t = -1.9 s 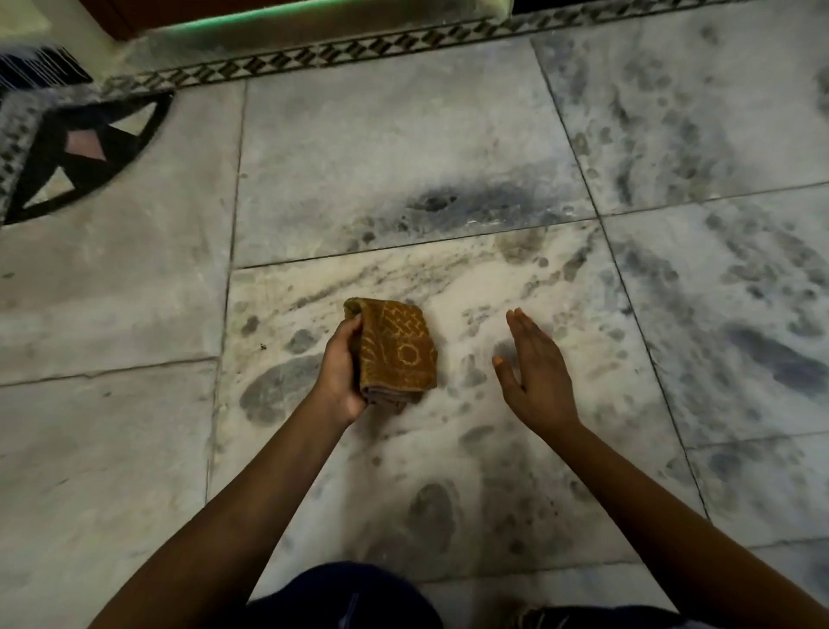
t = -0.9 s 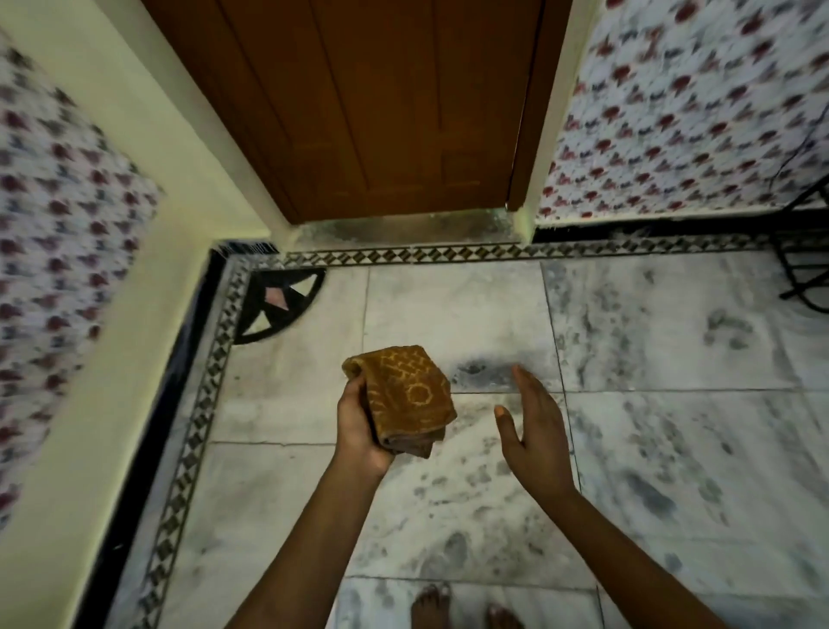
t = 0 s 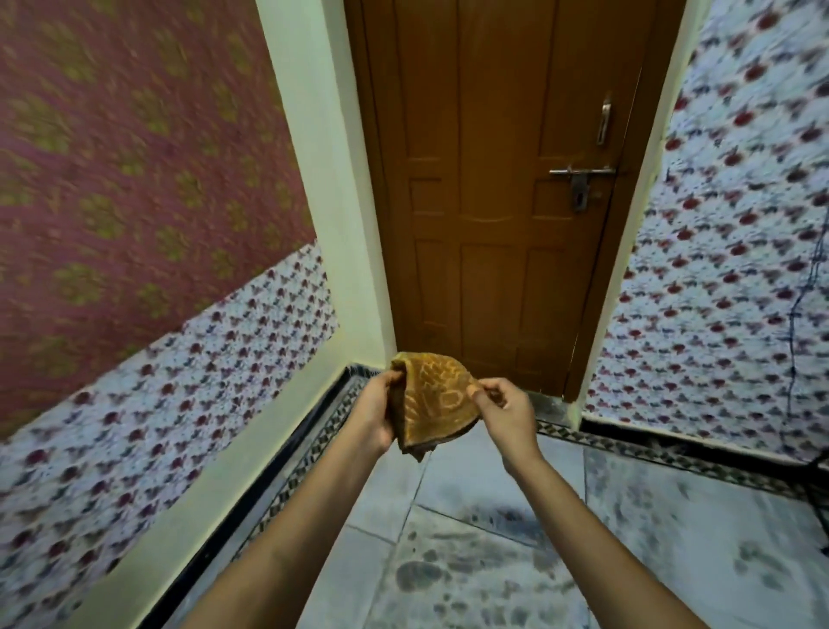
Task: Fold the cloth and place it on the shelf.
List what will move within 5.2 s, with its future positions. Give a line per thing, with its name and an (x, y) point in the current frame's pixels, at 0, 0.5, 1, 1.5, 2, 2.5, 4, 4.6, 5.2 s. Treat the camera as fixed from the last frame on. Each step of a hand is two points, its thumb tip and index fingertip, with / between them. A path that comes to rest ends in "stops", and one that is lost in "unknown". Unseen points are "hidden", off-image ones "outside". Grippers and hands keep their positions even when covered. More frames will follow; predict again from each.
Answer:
mustard-brown patterned cloth: (431, 401) (384, 464) (370, 438) (420, 426) (433, 382) (398, 367) (375, 411) (405, 359) (379, 421)
left hand: (400, 374)/(423, 378) (358, 433)/(374, 416) (376, 378)/(377, 384) (373, 296)/(380, 304) (363, 388)/(351, 385) (304, 256)/(306, 256) (286, 314)/(290, 326) (293, 244)/(306, 250) (342, 330)/(347, 341)
right hand: (469, 387)/(467, 387) (385, 353)/(391, 350) (384, 341)/(385, 330) (439, 348)/(433, 340) (491, 279)/(491, 283) (488, 319)/(488, 327) (514, 275)/(505, 260) (530, 287)/(518, 272) (469, 277)/(455, 277)

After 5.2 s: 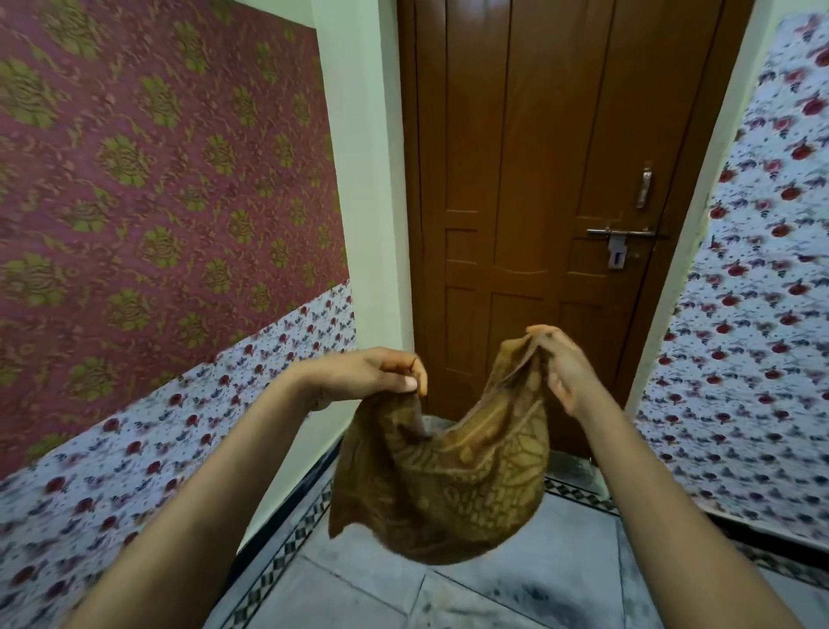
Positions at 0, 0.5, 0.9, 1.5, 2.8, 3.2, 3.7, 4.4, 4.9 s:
mustard-brown patterned cloth: (447, 482) (420, 455) (422, 445) (422, 446) (381, 427) (419, 418) (419, 436) (439, 455) (426, 446)
left hand: (420, 381)/(426, 394) (432, 344)/(437, 338) (425, 337)/(431, 329) (425, 327)/(429, 327) (326, 318)/(332, 315) (326, 311)/(340, 316) (365, 330)/(369, 329) (448, 354)/(440, 336) (391, 346)/(406, 338)
right hand: (538, 333)/(525, 332) (445, 344)/(442, 330) (437, 342)/(426, 337) (435, 360)/(434, 358) (479, 411)/(463, 426) (504, 347)/(512, 348) (488, 354)/(488, 338) (446, 353)/(490, 313) (454, 358)/(450, 346)

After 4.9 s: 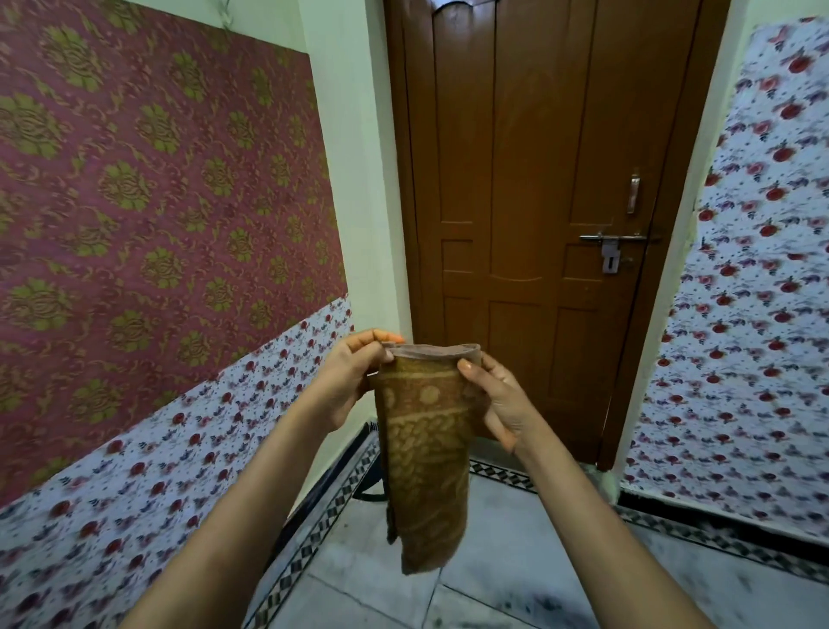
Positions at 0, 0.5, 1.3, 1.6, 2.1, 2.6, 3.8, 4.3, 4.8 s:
mustard-brown patterned cloth: (427, 454) (437, 439) (402, 415) (418, 447) (421, 438) (444, 456) outside outside outside
left hand: (390, 357)/(405, 348) (437, 374)/(420, 369) (346, 353)/(348, 354) (397, 401)/(407, 400) (404, 413)/(412, 410) (417, 429)/(420, 435) (711, 600)/(715, 597) outside outside
right hand: (452, 366)/(448, 354) (430, 358)/(425, 353) (480, 411)/(476, 420) (435, 410)/(437, 414) (475, 387)/(455, 385) (465, 435)/(461, 433) outside outside outside

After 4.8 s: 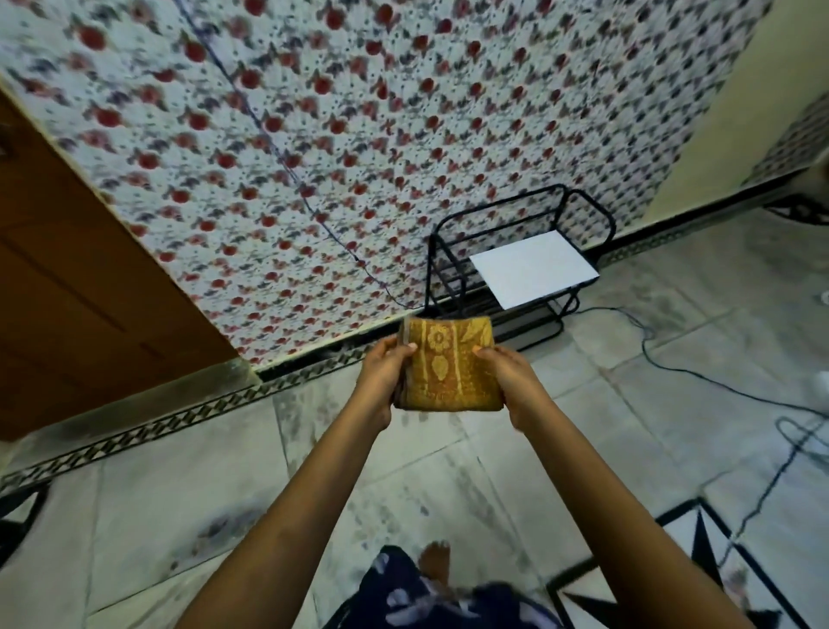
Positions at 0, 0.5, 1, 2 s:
mustard-brown patterned cloth: (448, 364) (538, 252) (564, 218) (523, 252)
left hand: (411, 341)/(411, 335) (510, 238)/(508, 238) (539, 210)/(539, 210) (509, 252)/(507, 251)
right hand: (475, 346)/(471, 345) (561, 233)/(553, 241) (583, 186)/(571, 207) (531, 243)/(529, 247)

